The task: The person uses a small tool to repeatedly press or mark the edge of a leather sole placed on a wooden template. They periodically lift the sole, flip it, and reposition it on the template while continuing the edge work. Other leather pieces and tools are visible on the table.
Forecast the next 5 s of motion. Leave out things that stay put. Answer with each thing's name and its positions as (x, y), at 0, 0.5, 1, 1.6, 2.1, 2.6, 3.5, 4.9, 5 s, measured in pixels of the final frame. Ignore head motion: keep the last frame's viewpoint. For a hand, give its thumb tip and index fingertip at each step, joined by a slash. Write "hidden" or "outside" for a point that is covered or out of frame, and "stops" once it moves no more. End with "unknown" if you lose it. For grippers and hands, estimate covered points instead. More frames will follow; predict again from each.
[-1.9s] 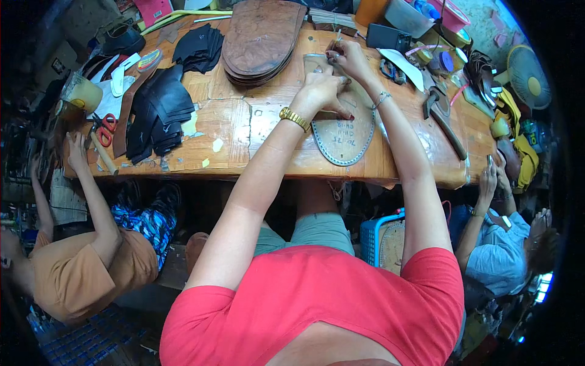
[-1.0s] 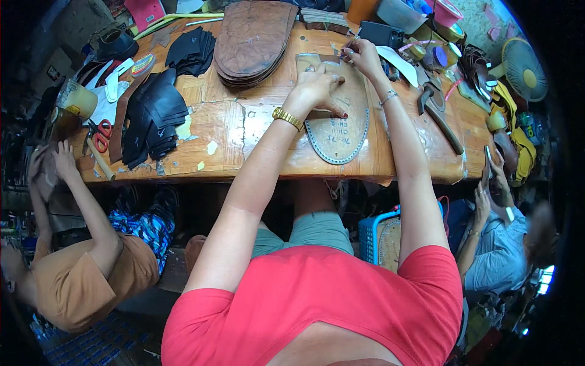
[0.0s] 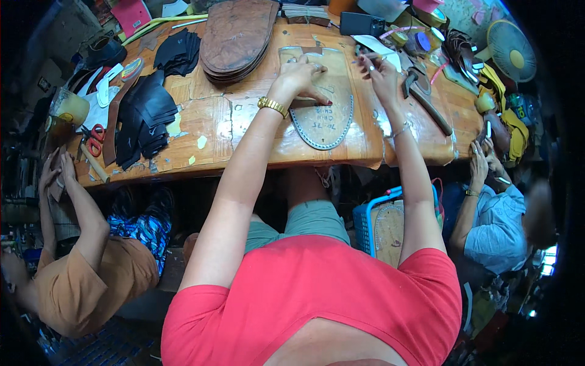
thin marking pen: (375, 58) (365, 90) (365, 93) (365, 93) (360, 98) (366, 97) (360, 105) (356, 115) (362, 112)
right hand: (364, 57)/(359, 59) (359, 86)/(356, 91) (364, 85)/(358, 92) (365, 87)/(359, 91) (353, 97)/(352, 97) (363, 92)/(358, 100) (352, 104)/(352, 105) (348, 117)/(347, 120) (352, 113)/(348, 117)

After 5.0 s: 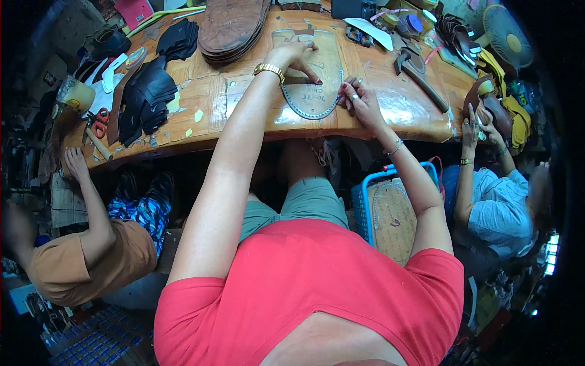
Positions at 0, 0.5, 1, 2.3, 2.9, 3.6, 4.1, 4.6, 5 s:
thin marking pen: (352, 86) (345, 92) (339, 99) (337, 93) (331, 98) (326, 92) (319, 97) (315, 90) (310, 83)
left hand: (316, 86)/(314, 47) (314, 86)/(312, 46) (314, 87)/(312, 47) (315, 86)/(313, 47) (314, 84)/(313, 46) (314, 84)/(313, 46) (313, 81)/(313, 45) (312, 78)/(312, 46) (308, 76)/(310, 46)
right hand: (343, 87)/(339, 91) (335, 91)/(334, 98) (331, 100)/(333, 101) (327, 97)/(327, 102) (321, 103)/(320, 105) (318, 97)/(313, 102) (309, 103)/(311, 107) (307, 95)/(307, 101) (302, 91)/(302, 98)

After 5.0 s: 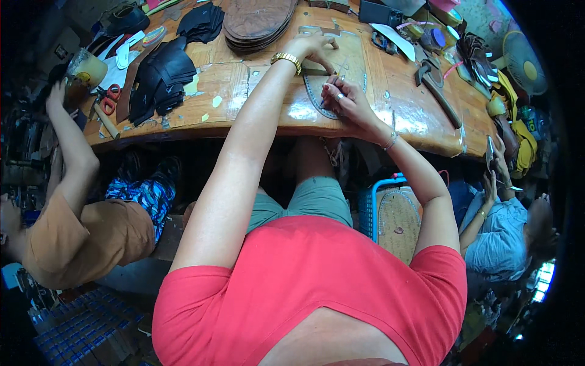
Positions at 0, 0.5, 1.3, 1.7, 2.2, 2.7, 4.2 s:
thin marking pen: (334, 82) (327, 86) (326, 72) (321, 70) (319, 63) (320, 56) (318, 50)
left hand: (329, 75)/(335, 46) (329, 73)/(333, 46) (323, 67)/(330, 46) (320, 63)/(328, 47) (321, 62)/(329, 48) (321, 61)/(329, 47) (318, 57)/(327, 45)
right hand: (325, 89)/(324, 96) (318, 94)/(321, 97) (316, 78)/(317, 84) (310, 77)/(312, 80) (310, 77)/(312, 77) (312, 67)/(311, 71) (309, 64)/(310, 67)

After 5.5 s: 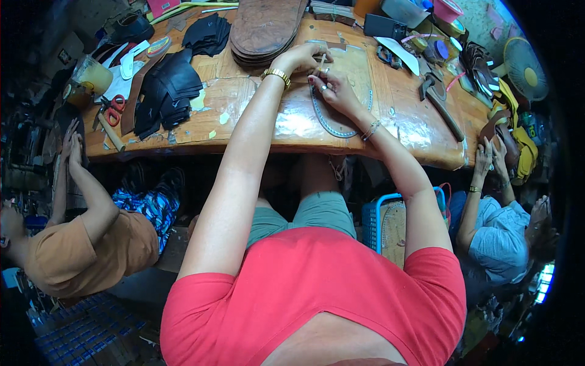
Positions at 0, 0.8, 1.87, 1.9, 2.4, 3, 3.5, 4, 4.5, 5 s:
tan cardboard template with perforated edge: (351, 75) (351, 75) (351, 75) (350, 96) (390, 101) (422, 118) (422, 114) (418, 105) (415, 107) (408, 112)
thin marking pen: (321, 64) (328, 65) (379, 82) (378, 82) (418, 94) (439, 129) (439, 134) (440, 135) (440, 132) (446, 114)
rounded brown leather piece: hidden hidden hidden hidden (373, 114) (373, 114) (364, 78) (268, 21) stops
left hand: (319, 69)/(327, 59) (321, 69)/(326, 59) (322, 65)/(298, 43) (324, 66)/(296, 46) (329, 61)/(320, 45) (317, 62)/(306, 54) (334, 70)/(337, 51) (243, 17)/(244, 13) (247, 18)/(231, 1) (180, 186)/(175, 172)
right hand: (313, 79)/(314, 81) (317, 69)/(315, 73) (370, 83)/(371, 79) (369, 83)/(370, 79) (401, 94)/(411, 85) (429, 119)/(436, 113) (430, 120)/(436, 113) (430, 121)/(436, 116) (430, 119)/(436, 114) (432, 115)/(439, 110)

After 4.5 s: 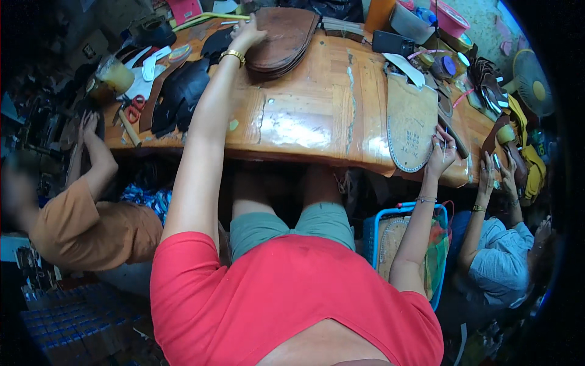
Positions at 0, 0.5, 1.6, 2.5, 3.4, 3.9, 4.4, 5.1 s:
tan cardboard template with perforated edge: (411, 121) (409, 125) (411, 122) (412, 129) (408, 135) stops
thin marking pen: (444, 149) (452, 131) (455, 136) (447, 149) (426, 112) (379, 79) (379, 82) (440, 105)
rounded brown leather piece: (223, 243) (223, 243) (219, 253) (351, 106) (348, 100) stops
left hand: (264, 32)/(250, 15) (189, 183)/(187, 170) (201, 232)/(201, 223) (366, 168)/(385, 157) (333, 122)/(357, 114) (350, 149)/(355, 113) (348, 150)/(353, 114) (350, 141)/(350, 110)
right hand: (434, 137)/(440, 131) (438, 133)/(445, 127) (443, 134)/(447, 129) (439, 133)/(442, 130) (417, 95)/(411, 92) (374, 82)/(373, 85) (373, 82)/(371, 85) (437, 98)/(433, 95)

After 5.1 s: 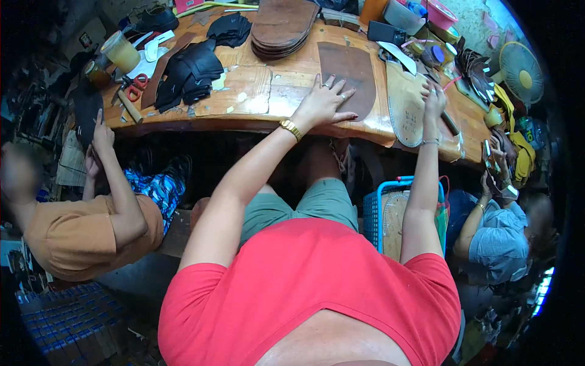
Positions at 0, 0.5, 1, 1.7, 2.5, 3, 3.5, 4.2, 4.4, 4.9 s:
tan cardboard template with perforated edge: (407, 102) (408, 105) (422, 114) (356, 77) stops
thin marking pen: (433, 90) (438, 116) (458, 139) (388, 85) (393, 105) stops
left hand: (353, 117)/(353, 89) (355, 115)/(355, 89) (351, 116)/(354, 86) (329, 110)/(326, 61) (331, 109)/(327, 67) (333, 110)/(329, 63) (332, 110)/(328, 68) unknown
right hand: (430, 83)/(427, 81) (428, 109)/(433, 106) (442, 123)/(447, 118) (371, 77)/(379, 75) (371, 109)/(381, 92) stops

